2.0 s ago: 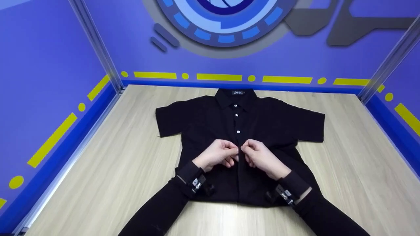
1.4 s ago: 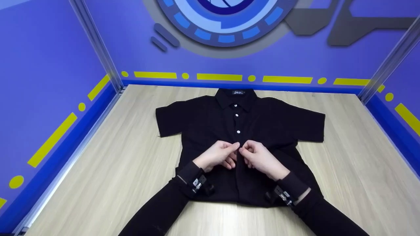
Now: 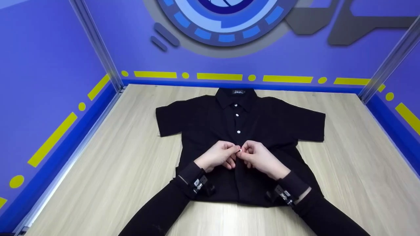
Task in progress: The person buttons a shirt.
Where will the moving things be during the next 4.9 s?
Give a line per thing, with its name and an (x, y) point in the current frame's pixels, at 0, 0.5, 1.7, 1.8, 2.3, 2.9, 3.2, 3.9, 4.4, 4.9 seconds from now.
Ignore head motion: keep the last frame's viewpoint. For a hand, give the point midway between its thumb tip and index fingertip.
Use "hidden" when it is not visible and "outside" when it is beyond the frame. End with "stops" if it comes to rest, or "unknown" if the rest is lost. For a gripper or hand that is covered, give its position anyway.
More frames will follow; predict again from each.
left hand: (242, 154) (242, 153) (242, 155) (242, 155) (241, 155) (241, 155) (242, 156) (241, 154) (240, 152) (238, 145)

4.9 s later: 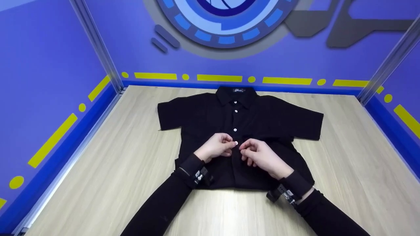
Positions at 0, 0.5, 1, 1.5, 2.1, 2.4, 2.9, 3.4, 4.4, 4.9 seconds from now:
left hand: (237, 146) (237, 144) (237, 158) (239, 160) (240, 170) (240, 171) (240, 162) stops
right hand: (243, 152) (244, 157) (243, 160) (241, 167) (247, 168) (247, 166) (246, 158) (244, 157) stops

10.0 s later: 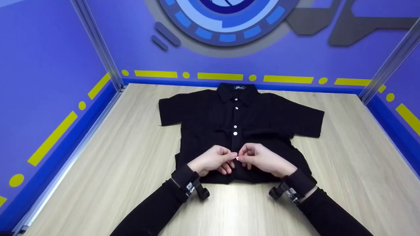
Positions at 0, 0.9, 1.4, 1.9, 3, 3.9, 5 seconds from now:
black short-sleeved button-up shirt: (238, 134) (238, 137) (238, 139) (238, 139) (239, 147) (241, 154) (241, 150)
left hand: (238, 161) (238, 172) (236, 175) (201, 165) (188, 127) (187, 137) (245, 182)
right hand: (241, 161) (242, 166) (256, 157) (271, 165) (290, 133) (291, 140) (235, 139)

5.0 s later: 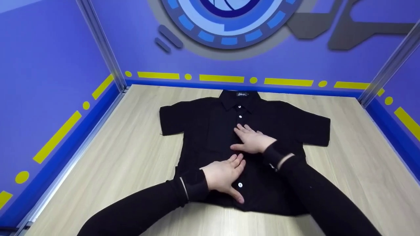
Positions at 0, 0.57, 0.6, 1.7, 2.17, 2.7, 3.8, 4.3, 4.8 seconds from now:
left hand: (246, 182) (247, 188) (247, 189) (201, 143) (209, 148) (227, 175) (186, 167) (186, 131) (184, 135)
right hand: (236, 140) (233, 133) (233, 133) (269, 139) (265, 147) (251, 170) (304, 178) (299, 138) (306, 143)

